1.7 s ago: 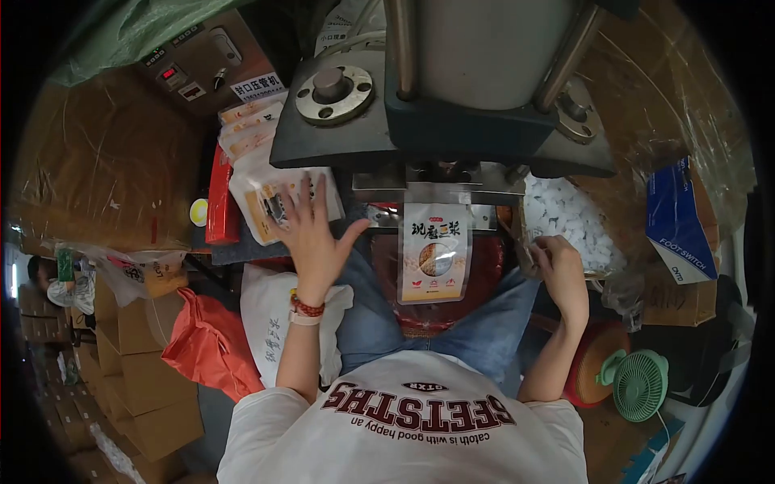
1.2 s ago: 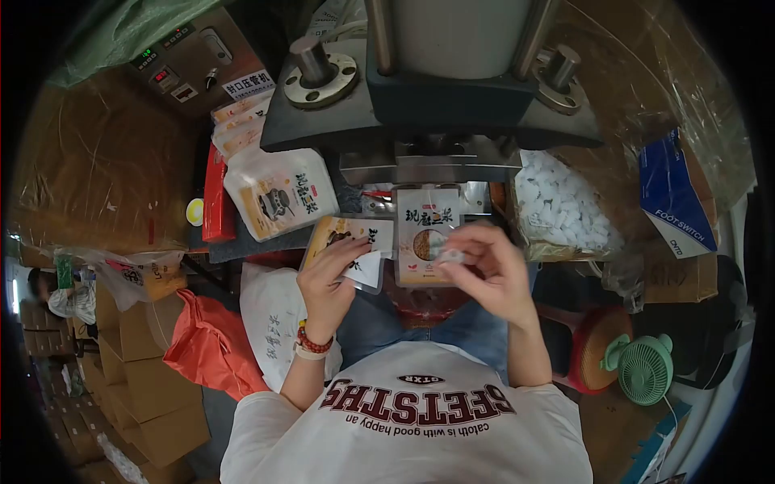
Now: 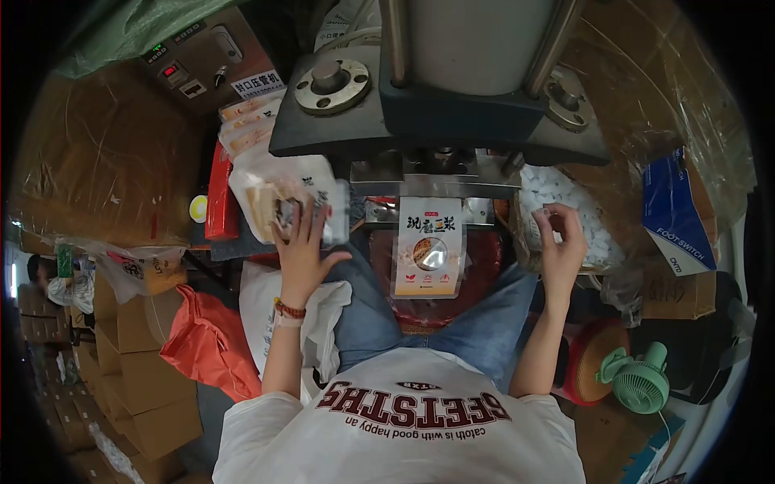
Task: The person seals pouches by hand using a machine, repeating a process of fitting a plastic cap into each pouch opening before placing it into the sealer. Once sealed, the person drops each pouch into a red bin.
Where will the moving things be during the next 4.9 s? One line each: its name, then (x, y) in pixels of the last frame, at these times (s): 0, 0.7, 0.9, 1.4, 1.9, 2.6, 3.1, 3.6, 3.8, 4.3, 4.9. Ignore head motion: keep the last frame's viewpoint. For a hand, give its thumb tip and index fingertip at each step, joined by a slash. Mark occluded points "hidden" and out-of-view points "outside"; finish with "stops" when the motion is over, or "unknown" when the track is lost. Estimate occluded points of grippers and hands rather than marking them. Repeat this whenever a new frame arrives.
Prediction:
printed soy milk pouch: (294, 202) (404, 269) (399, 266) (432, 254) (443, 246) (443, 246) (443, 246) (443, 246) (443, 246) hidden hidden
printed soy milk pouch: hidden (290, 196) (290, 196) (290, 196) (290, 200) (402, 300) (402, 268) (410, 271) (414, 279) (429, 249) (432, 245)
printed soy milk pouch: hidden hidden hidden hidden hidden (290, 197) (290, 197) (290, 197) (290, 197) (290, 197) (316, 237)
white plastic spout cap: (545, 212) (458, 268) (449, 260) (432, 196) hidden hidden hidden hidden hidden hidden hidden
white plastic spout cap: hidden hidden hidden hidden (531, 206) (424, 287) (450, 264) (456, 265) (453, 276) hidden hidden
left hand: (331, 247)/(315, 206) (380, 286)/(405, 262) (384, 283)/(408, 258) (429, 223)/(434, 230) (336, 242)/(313, 203) (401, 298)/(419, 280) (399, 283)/(425, 262) (404, 286)/(428, 261) (412, 288)/(432, 271) (427, 222)/(433, 225) (326, 263)/(327, 232)
right hand: (541, 219)/(547, 211) (451, 286)/(464, 267) (439, 294)/(446, 273) (540, 222)/(551, 201) (530, 219)/(531, 205) (436, 300)/(426, 280) (468, 282)/(459, 266) (472, 285)/(467, 268) (468, 291)/(462, 275) (540, 213)/(546, 197) (540, 201)/(544, 198)

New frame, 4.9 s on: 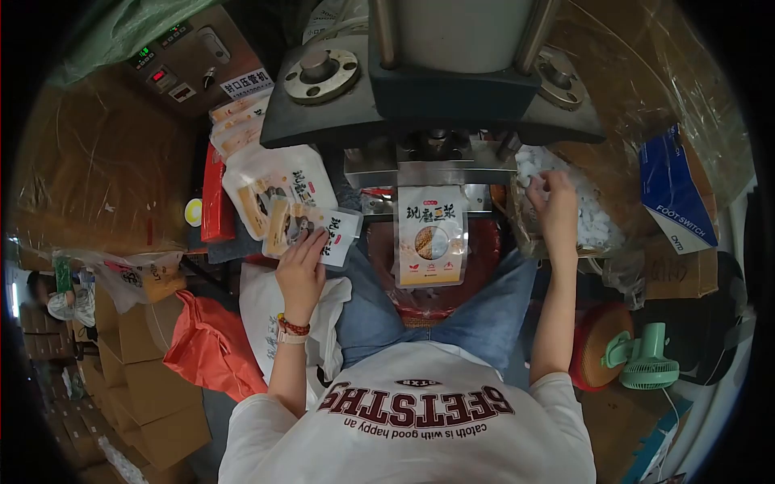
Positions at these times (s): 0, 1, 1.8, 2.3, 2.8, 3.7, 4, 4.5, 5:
printed soy milk pouch: (312, 232) (432, 240) (431, 231) hidden hidden hidden hidden hidden hidden
printed soy milk pouch: (279, 185) (279, 185) (349, 255) (425, 258) (426, 234) hidden hidden hidden hidden
printed soy milk pouch: hidden hidden (279, 193) (279, 193) (276, 187) (431, 256) (431, 230) (429, 227) hidden
printed soy milk pouch: hidden hidden hidden hidden hidden (281, 196) (281, 196) (314, 231) (408, 251)
white plastic spout cap: (538, 181) (428, 185) hidden hidden hidden hidden hidden hidden hidden
white plastic spout cap: hidden hidden (408, 260) (428, 196) hidden hidden hidden hidden hidden
white plastic spout cap: hidden hidden hidden hidden (547, 188) (433, 200) hidden hidden hidden
white plastic spout cap: hidden hidden hidden hidden hidden hidden hidden (468, 232) (432, 238)
left hand: (324, 259)/(323, 227) (424, 215)/(430, 222) (346, 279)/(364, 252) (421, 229)/(429, 238) (353, 205)/(313, 173) (429, 232)/(433, 238) (425, 201)/(432, 205) (318, 260)/(332, 232) (408, 264)/(409, 253)
right hand: (536, 186)/(540, 182) (541, 193)/(548, 182) (418, 277)/(409, 252) (522, 218)/(536, 186) (537, 196)/(542, 186) (504, 222)/(519, 190) (524, 208)/(530, 193) (467, 245)/(469, 219) (432, 253)/(428, 211)

